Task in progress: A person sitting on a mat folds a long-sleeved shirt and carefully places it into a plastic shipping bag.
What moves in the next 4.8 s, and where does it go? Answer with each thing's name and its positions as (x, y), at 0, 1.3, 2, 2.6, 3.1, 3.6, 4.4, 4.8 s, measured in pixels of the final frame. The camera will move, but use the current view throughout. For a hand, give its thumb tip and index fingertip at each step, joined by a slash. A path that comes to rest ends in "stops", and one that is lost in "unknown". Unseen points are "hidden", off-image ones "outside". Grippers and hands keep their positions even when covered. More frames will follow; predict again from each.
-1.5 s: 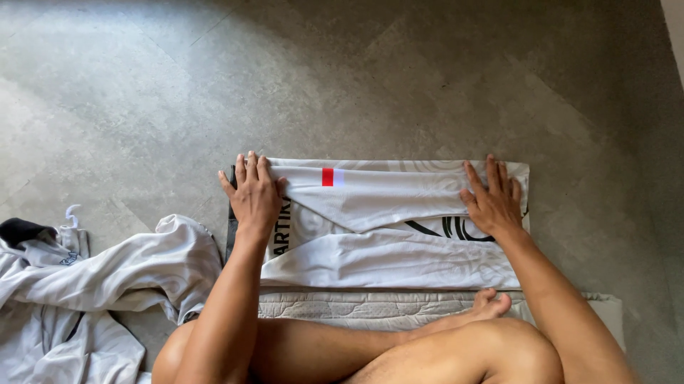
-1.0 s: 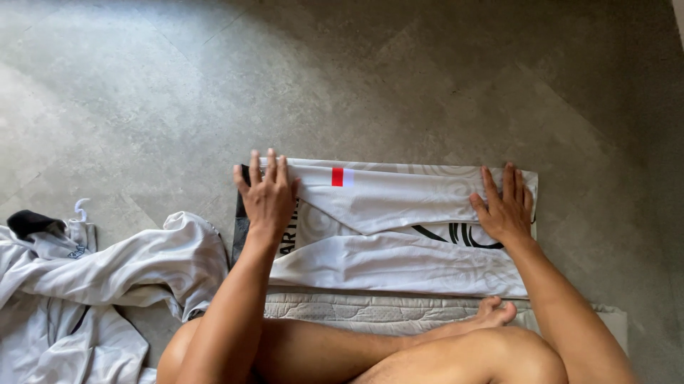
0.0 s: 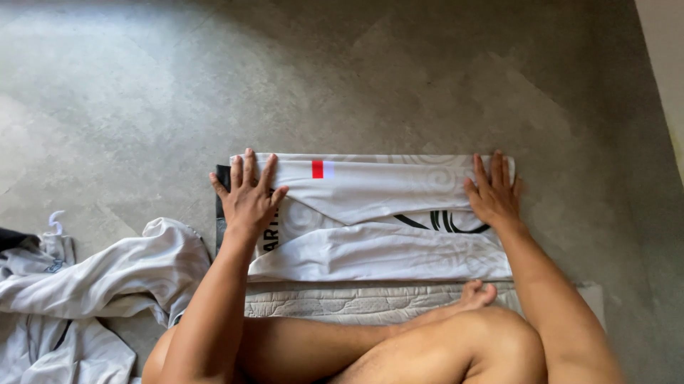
left hand: (287, 184)/(272, 156) (279, 264)/(274, 253) (271, 250)/(266, 241) (295, 241)/(290, 231) (289, 240)/(288, 220) (245, 277)/(242, 259) (232, 267)/(231, 265) (230, 270)/(229, 265)
right hand: (467, 182)/(476, 158) (476, 245)/(477, 235) (487, 234)/(484, 225) (476, 234)/(475, 227) (477, 231)/(479, 215) (493, 246)/(514, 243) (506, 254)/(510, 265) (503, 258)/(517, 258)

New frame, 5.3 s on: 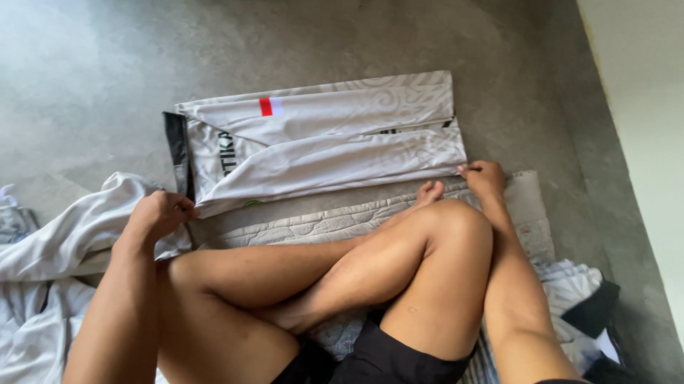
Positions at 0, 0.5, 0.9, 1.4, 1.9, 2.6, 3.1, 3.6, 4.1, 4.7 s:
white long-sleeved shirt with black collar and red patch: (321, 143) (323, 143) (322, 142) (323, 142) (324, 142) (329, 141) (341, 135) (341, 133) (351, 132) (343, 129)
left hand: (195, 214)/(194, 211) (198, 217)/(196, 210) (210, 204)/(203, 205) (201, 228)/(197, 223) (202, 219)/(197, 215) (268, 182)/(269, 168) (435, 109)/(458, 97) (438, 100)/(449, 96) (443, 92)/(449, 94) (427, 92)/(427, 93)
right hand: (460, 168)/(466, 167) (470, 162)/(470, 163) (455, 155)/(477, 150) (448, 156)/(474, 140) (442, 161)/(467, 149) (453, 153)/(467, 158) (454, 151)/(471, 150) (458, 148)/(473, 150) (469, 148)/(478, 139) (460, 151)/(453, 145)

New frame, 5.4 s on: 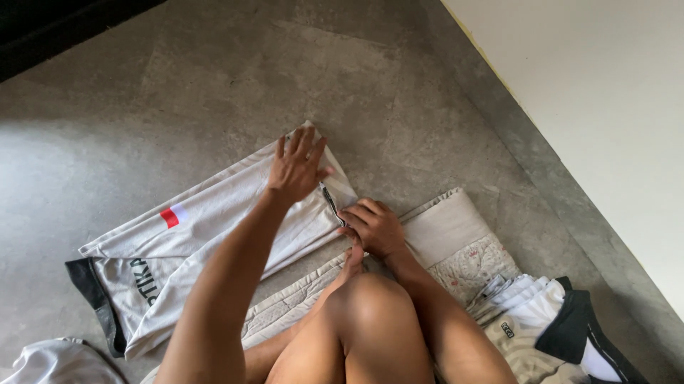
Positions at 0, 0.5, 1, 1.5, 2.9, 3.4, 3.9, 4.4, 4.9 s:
white long-sleeved shirt with black collar and red patch: (219, 233) (219, 233) (217, 234) (217, 234) (212, 240) (191, 254) (194, 257) (202, 245) (204, 249)
left hand: (335, 169)/(323, 139) (340, 186)/(324, 139) (340, 187)/(324, 140) (318, 154)/(335, 141) (291, 154)/(298, 153) (226, 195)/(232, 193) (189, 234)/(193, 223) (204, 218)/(204, 206) (172, 246)/(173, 238)
right hand: (336, 228)/(340, 212) (340, 224)/(349, 227) (351, 214)/(354, 202) (348, 211)/(360, 201) (339, 211)/(334, 208) (278, 251)/(266, 242) (238, 278)/(233, 271) (250, 255)/(250, 250) (229, 287)/(223, 281)

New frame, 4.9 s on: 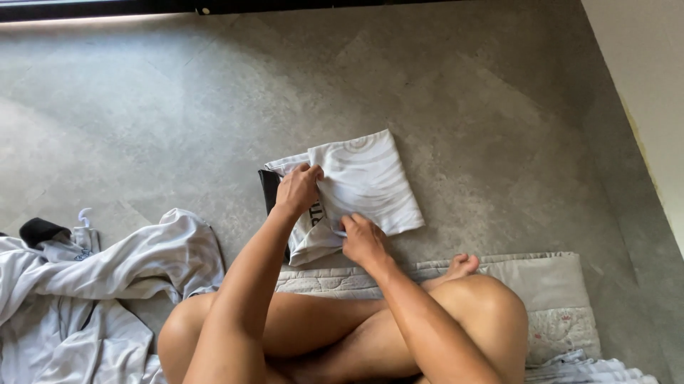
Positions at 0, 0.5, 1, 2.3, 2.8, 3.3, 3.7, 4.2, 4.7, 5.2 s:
left hand: (313, 184)/(318, 178) (327, 161)/(317, 164) (296, 174)/(292, 174) (271, 192)/(267, 191) (299, 238)/(285, 227) (304, 252)/(289, 238) (282, 218)/(270, 211) (283, 182)/(270, 176) (283, 174)/(272, 171) (287, 172)/(274, 164)
right hand: (347, 238)/(344, 230) (347, 239)/(347, 226) (318, 248)/(313, 240) (302, 253)/(301, 240) (306, 242)/(309, 235) (306, 257)/(304, 244) (304, 257)/(306, 245) (302, 253)/(308, 244) (295, 259)/(297, 251) (298, 259)/(300, 249)

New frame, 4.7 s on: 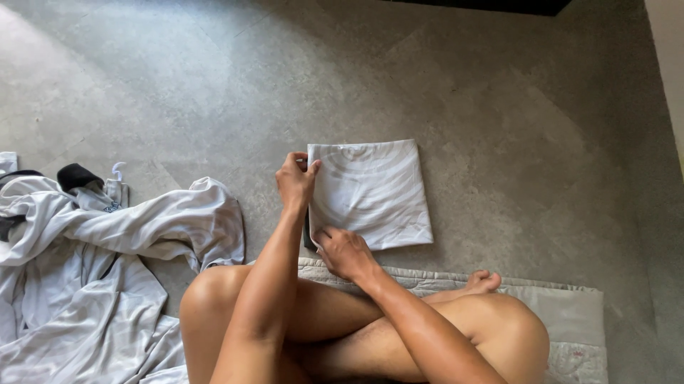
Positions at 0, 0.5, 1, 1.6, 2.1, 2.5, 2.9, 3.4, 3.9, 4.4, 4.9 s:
white long-sleeved shirt with black collar and red patch: (368, 195) (373, 195) (365, 194) (373, 192) (384, 199) (383, 200) (367, 209) stops
left hand: (317, 163)/(306, 158) (321, 161)/(309, 151) (322, 165)/(302, 147) (328, 198)/(311, 173) (318, 179)/(303, 175) (326, 185)/(315, 178) (317, 178)/(311, 172) (319, 176)/(314, 173) (320, 174)/(315, 175) stops
right hand: (317, 250)/(321, 242) (321, 250)/(323, 241) (382, 214)/(396, 188) (355, 228)/(369, 192) (348, 233)/(375, 199) (355, 246)/(371, 203) (390, 206)/(411, 184) (408, 167)/(429, 149) (412, 158)/(416, 154) (416, 159)/(430, 149) (411, 165)/(411, 159)

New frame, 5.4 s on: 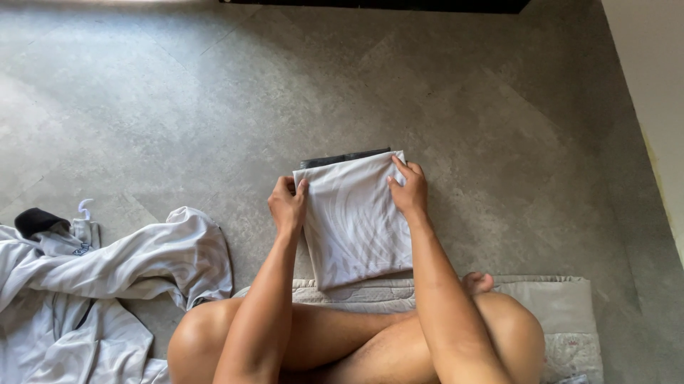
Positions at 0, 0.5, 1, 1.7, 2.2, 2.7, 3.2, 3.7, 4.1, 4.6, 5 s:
left hand: (303, 181)/(297, 183) (302, 181)/(285, 169) (343, 199)/(334, 170) (347, 200)/(333, 168) (347, 199)/(322, 159) (315, 168)/(283, 147) (340, 186)/(319, 158) (331, 184)/(295, 158) (353, 229)/(331, 196) (361, 236)/(353, 207) (361, 244)/(346, 218)
right hand: (391, 178)/(394, 157) (400, 182)/(415, 161) (355, 195)/(364, 168) (370, 177)/(384, 155) (367, 174)/(389, 154) (366, 172)/(390, 148) (364, 175)/(383, 151) (380, 181)/(405, 155) (351, 227)/(363, 197) (402, 199)/(409, 189) (390, 220)/(402, 212)

